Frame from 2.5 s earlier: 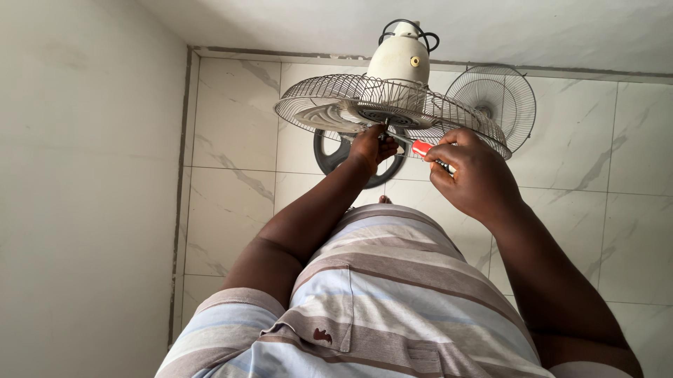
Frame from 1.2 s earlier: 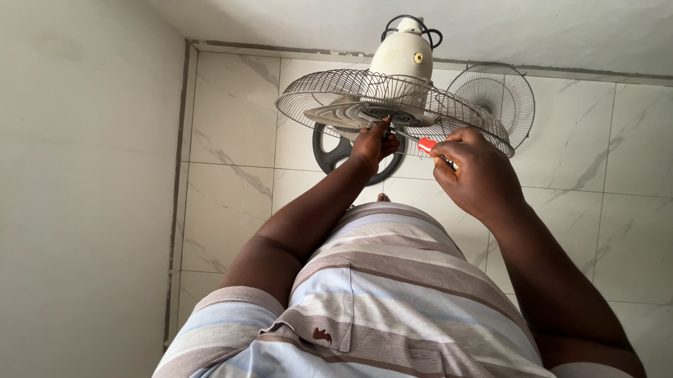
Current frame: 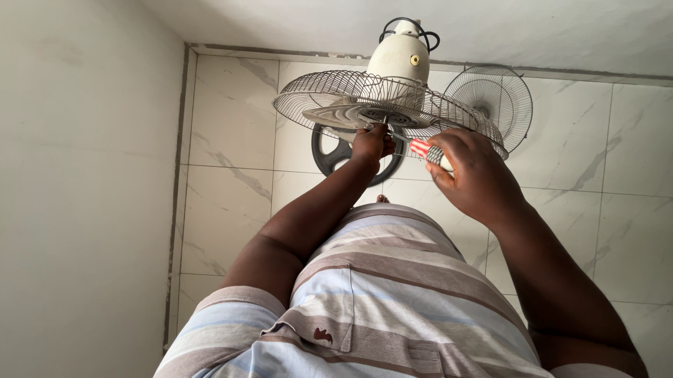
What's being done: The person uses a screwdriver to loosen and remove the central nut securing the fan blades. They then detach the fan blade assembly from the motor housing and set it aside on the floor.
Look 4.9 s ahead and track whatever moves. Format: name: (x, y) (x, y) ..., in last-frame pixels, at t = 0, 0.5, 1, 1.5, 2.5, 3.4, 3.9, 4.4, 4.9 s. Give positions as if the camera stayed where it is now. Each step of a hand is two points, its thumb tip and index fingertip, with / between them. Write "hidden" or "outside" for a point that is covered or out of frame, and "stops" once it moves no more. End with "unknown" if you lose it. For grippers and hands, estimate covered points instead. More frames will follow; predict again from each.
left hand: (385, 125)/(379, 130) (384, 119)/(381, 128) (384, 123)/(382, 130) (384, 121)/(380, 130) (382, 119)/(380, 129) (373, 140)/(377, 125) (376, 138)/(378, 125) (378, 140)/(379, 125) (374, 133)/(378, 123)
right hand: (427, 168)/(433, 141) (440, 172)/(440, 146) (432, 172)/(441, 135) (444, 176)/(429, 155) (425, 171)/(426, 161) (428, 173)/(423, 164) (440, 174)/(426, 152) (427, 174)/(428, 165) (441, 170)/(431, 150)

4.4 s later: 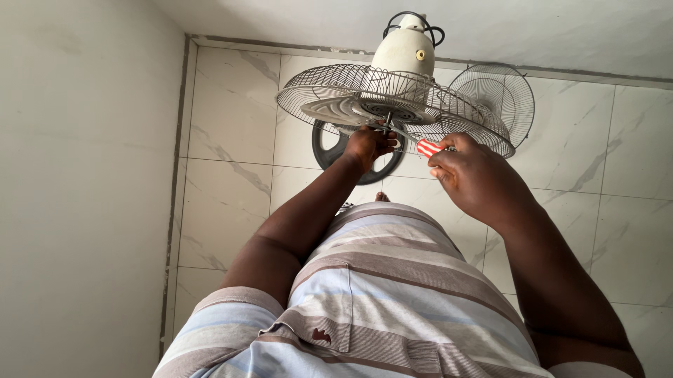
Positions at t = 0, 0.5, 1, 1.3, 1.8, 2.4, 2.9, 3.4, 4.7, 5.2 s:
left hand: (382, 138)/(383, 123) (378, 130)/(383, 120) (380, 123)/(386, 120) (380, 126)/(386, 119) (379, 127)/(384, 119) (380, 129)/(385, 121) stops
right hand: (433, 175)/(435, 166) (448, 171)/(439, 150) (443, 173)/(435, 162) (452, 171)/(437, 167) (439, 175)/(436, 139) (436, 176)/(435, 157) (446, 173)/(440, 140) (448, 167)/(431, 148) (452, 165)/(436, 152) (453, 163)/(439, 149)

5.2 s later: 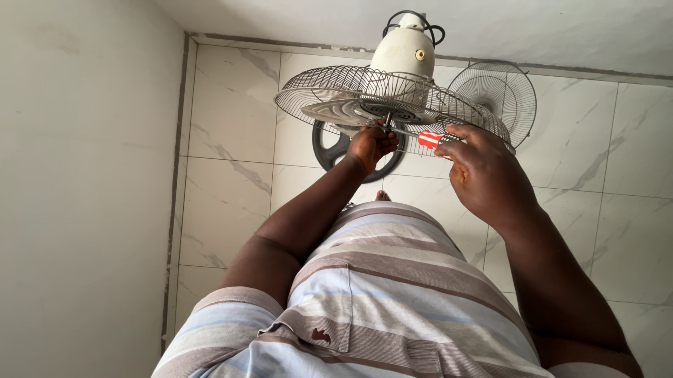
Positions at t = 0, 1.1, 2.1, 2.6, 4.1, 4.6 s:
red and white flag-pattern screwdriver: (425, 138) (450, 147) (519, 174) (546, 183) (571, 175) (580, 204)
small metal screw: hidden (390, 129) (409, 140) (432, 144) (440, 137) (440, 142)
left hand: (382, 132)/(383, 122) (377, 138)/(373, 128) (400, 155)/(415, 127) (419, 157)/(427, 121) (429, 129)/(440, 146) (430, 129)/(439, 156)
right hand: (455, 164)/(441, 149) (488, 181)/(487, 160) (581, 219)/(604, 202) (607, 230)/(633, 216) (553, 218)/(543, 182) (515, 236)/(529, 204)

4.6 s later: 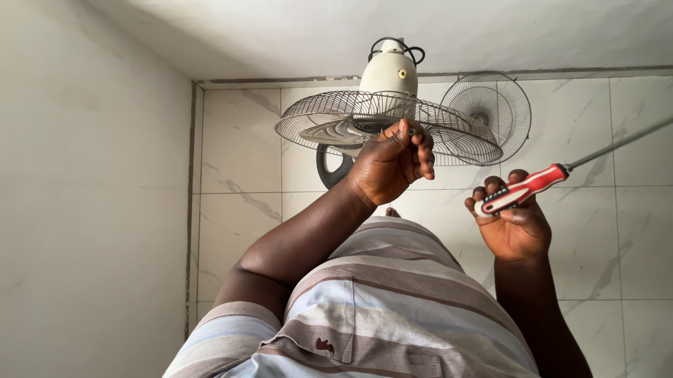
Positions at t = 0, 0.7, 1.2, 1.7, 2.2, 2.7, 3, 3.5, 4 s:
red and white flag-pattern screwdriver: (559, 172) (486, 188) (442, 212) (478, 221) (559, 240) (603, 226) (599, 199) (638, 156) (593, 131)
small metal screw: (412, 130) (403, 180) (397, 212) (434, 222) (511, 236) (562, 225) (589, 205) (610, 166) hidden
left hand: (401, 119)/(413, 143) (388, 152)/(396, 163) (391, 212)/(395, 210) (428, 227)/(431, 225) (507, 238)/(507, 233) (562, 219)/(555, 226) (585, 203)/(579, 205) (603, 168)/(603, 173) (576, 134)/(575, 139)
right hand: (505, 213)/(513, 180) (435, 205)/(440, 201) (400, 223)/(399, 215) (440, 232)/(437, 226) (524, 247)/(520, 236) (584, 225)/(580, 213) (599, 205)/(614, 193) (621, 170)/(617, 164) (590, 142)/(587, 137)

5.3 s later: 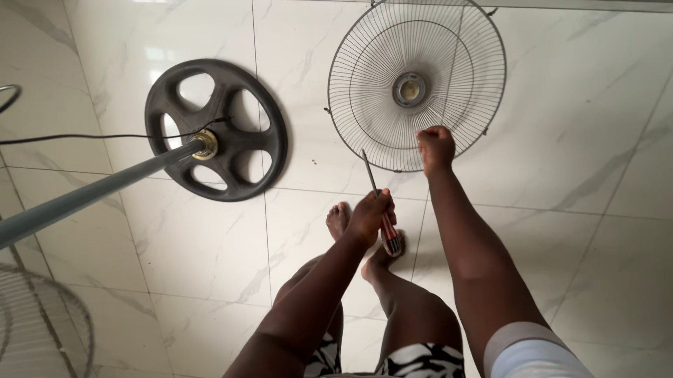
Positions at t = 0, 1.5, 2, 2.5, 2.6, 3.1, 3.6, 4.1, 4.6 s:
red and white flag-pattern screwdriver: (380, 205) (371, 186) (389, 223) outside outside outside outside outside outside
left hand: (387, 189)/(390, 202) (379, 172)/(380, 183) (396, 213)/(401, 215) outside outside unknown
right hand: (417, 135)/(425, 133) (403, 141)/(431, 132) (408, 221)/(396, 200) outside outside outside outside outside outside

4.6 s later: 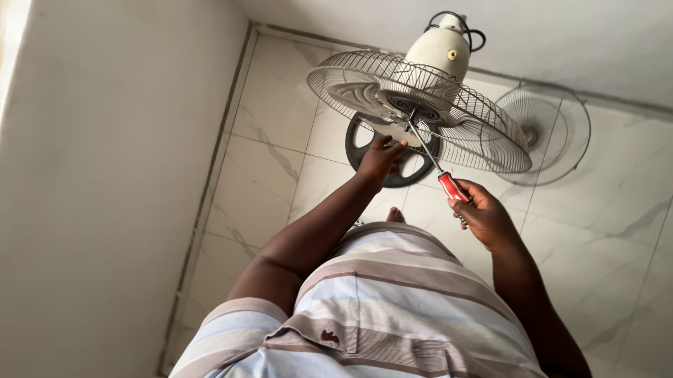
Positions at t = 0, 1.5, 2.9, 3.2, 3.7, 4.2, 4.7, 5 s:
red and white flag-pattern screwdriver: (444, 177) (462, 206) (469, 172) (469, 172) (468, 177) (465, 179) (465, 183) (462, 183)
grey fan blade assembly: (406, 124) (414, 138) (414, 133) (414, 133) (415, 133) (414, 137) stops
left hand: (405, 143)/(391, 139) (412, 134)/(409, 139) stops
right hand: (452, 202)/(451, 184) (463, 231)/(465, 202) (458, 164)/(469, 163) (458, 163)/(470, 161) (458, 168)/(471, 162) (458, 173)/(472, 163) (455, 174)/(468, 166) (453, 175)/(466, 166)

